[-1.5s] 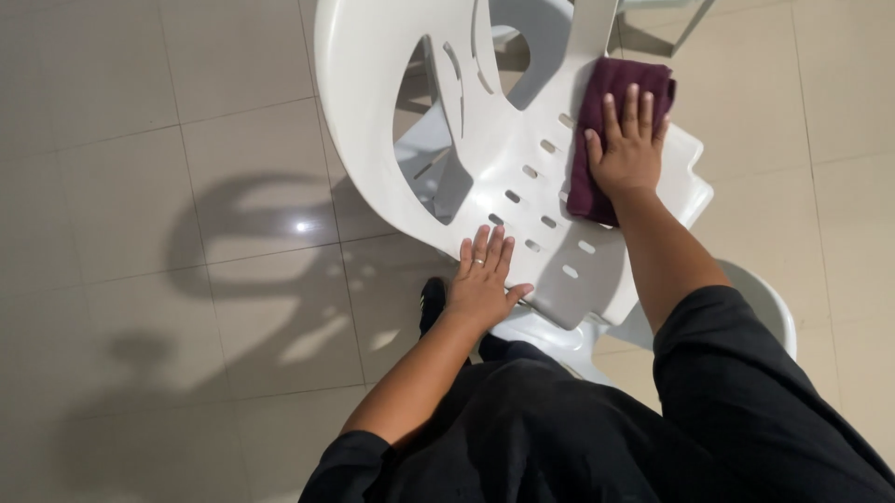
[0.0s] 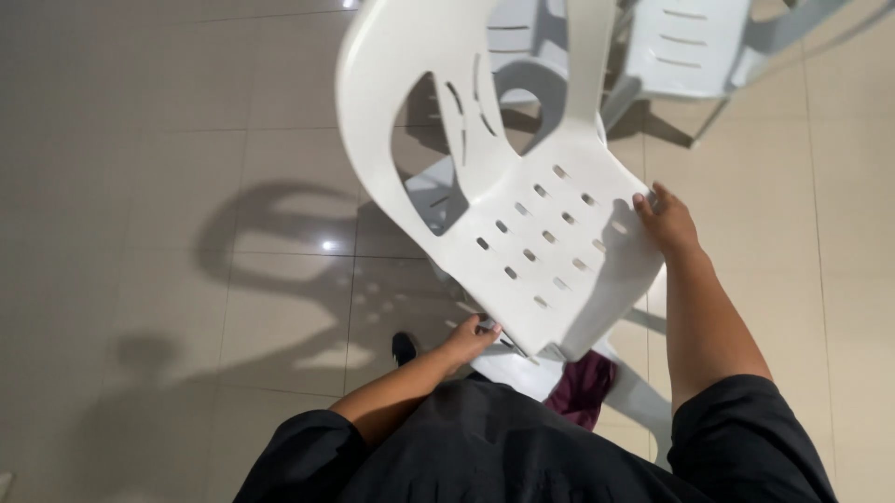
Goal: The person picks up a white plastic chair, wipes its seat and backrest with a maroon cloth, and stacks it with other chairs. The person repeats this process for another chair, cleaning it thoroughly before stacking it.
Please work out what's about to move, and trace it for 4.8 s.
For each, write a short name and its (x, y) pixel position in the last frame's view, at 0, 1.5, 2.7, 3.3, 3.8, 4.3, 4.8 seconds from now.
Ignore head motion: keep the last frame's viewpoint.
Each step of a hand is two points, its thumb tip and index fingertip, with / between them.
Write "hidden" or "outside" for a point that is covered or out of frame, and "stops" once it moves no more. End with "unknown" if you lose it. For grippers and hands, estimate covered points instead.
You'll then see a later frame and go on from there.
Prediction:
white plastic chair with perforated seat: (506, 175) (216, 310) (116, 316) (136, 272) (120, 288) (119, 292) (41, 330)
left hand: (504, 326)/(489, 320) (210, 435)/(239, 423) (126, 438)/(152, 427) (132, 389)/(149, 394) (126, 397)/(138, 406) (117, 404)/(134, 410) (72, 446)/(94, 451)
right hand: (639, 195)/(661, 184) (338, 362)/(380, 352) (235, 327)/(279, 307) (244, 261)/(295, 267) (224, 279)/(273, 284) (224, 290)/(273, 296) (162, 314)/(213, 293)

